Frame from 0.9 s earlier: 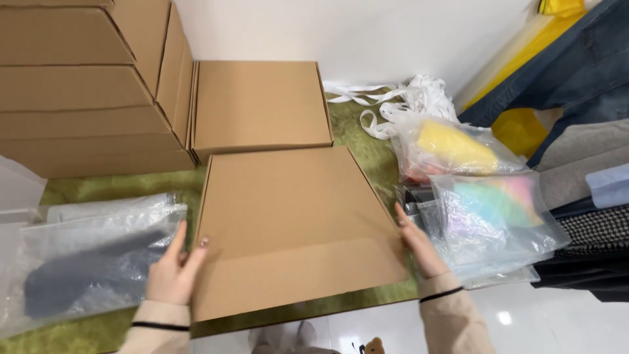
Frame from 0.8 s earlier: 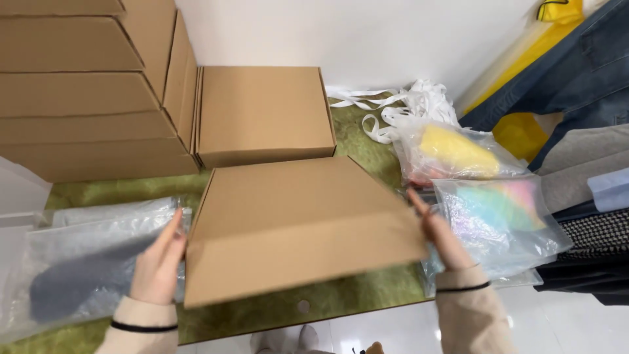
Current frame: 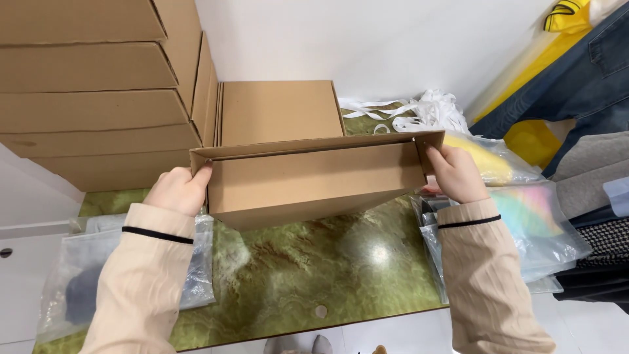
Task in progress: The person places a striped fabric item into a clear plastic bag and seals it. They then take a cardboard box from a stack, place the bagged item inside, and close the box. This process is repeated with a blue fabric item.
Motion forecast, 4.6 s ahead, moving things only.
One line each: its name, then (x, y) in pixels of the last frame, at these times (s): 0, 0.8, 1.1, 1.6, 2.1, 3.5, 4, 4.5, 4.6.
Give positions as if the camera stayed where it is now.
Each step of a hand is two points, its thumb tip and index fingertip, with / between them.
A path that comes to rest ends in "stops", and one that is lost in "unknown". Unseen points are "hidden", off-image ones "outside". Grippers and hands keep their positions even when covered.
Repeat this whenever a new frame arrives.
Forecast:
brown cardboard box: (314, 182) (312, 177) (312, 176) (305, 173) (310, 178) (303, 225) (309, 236) (330, 251) (334, 249)
left hand: (214, 164)/(202, 191) (210, 167)/(192, 132) (203, 158)/(211, 139) (287, 147)/(280, 127) (242, 148)/(231, 139) (264, 248)/(238, 226) (256, 277)/(225, 262) (254, 283)/(224, 251) (256, 282)/(227, 248)
right hand: (426, 150)/(425, 163) (422, 148)/(418, 154) (429, 137)/(410, 129) (315, 143)/(312, 126) (376, 134)/(382, 126) (347, 234)/(377, 206) (377, 250)/(385, 235) (417, 260)/(414, 231) (424, 255)/(421, 225)

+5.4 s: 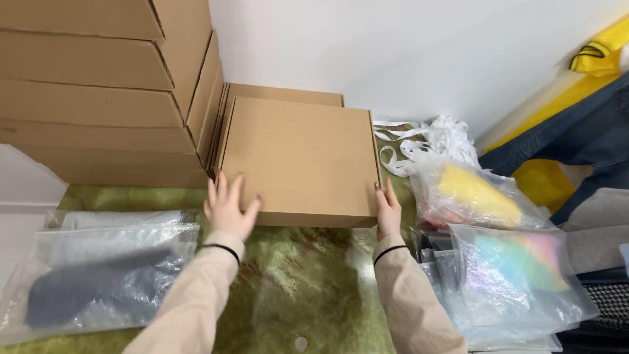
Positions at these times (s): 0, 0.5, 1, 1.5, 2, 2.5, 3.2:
brown cardboard box: (300, 162) (288, 140) (282, 117) stops
left hand: (260, 196)/(243, 175) (279, 197)/(271, 168) (277, 169)/(266, 139) (268, 261)/(254, 238) (270, 276)/(258, 251) (271, 304)/(254, 279) outside/(247, 320)
right hand: (375, 187)/(389, 177) (334, 183)/(349, 165) (317, 155)/(334, 137) (296, 257)/(309, 234) (294, 272)/(306, 247) (297, 290)/(307, 262) (282, 327)/(301, 300)

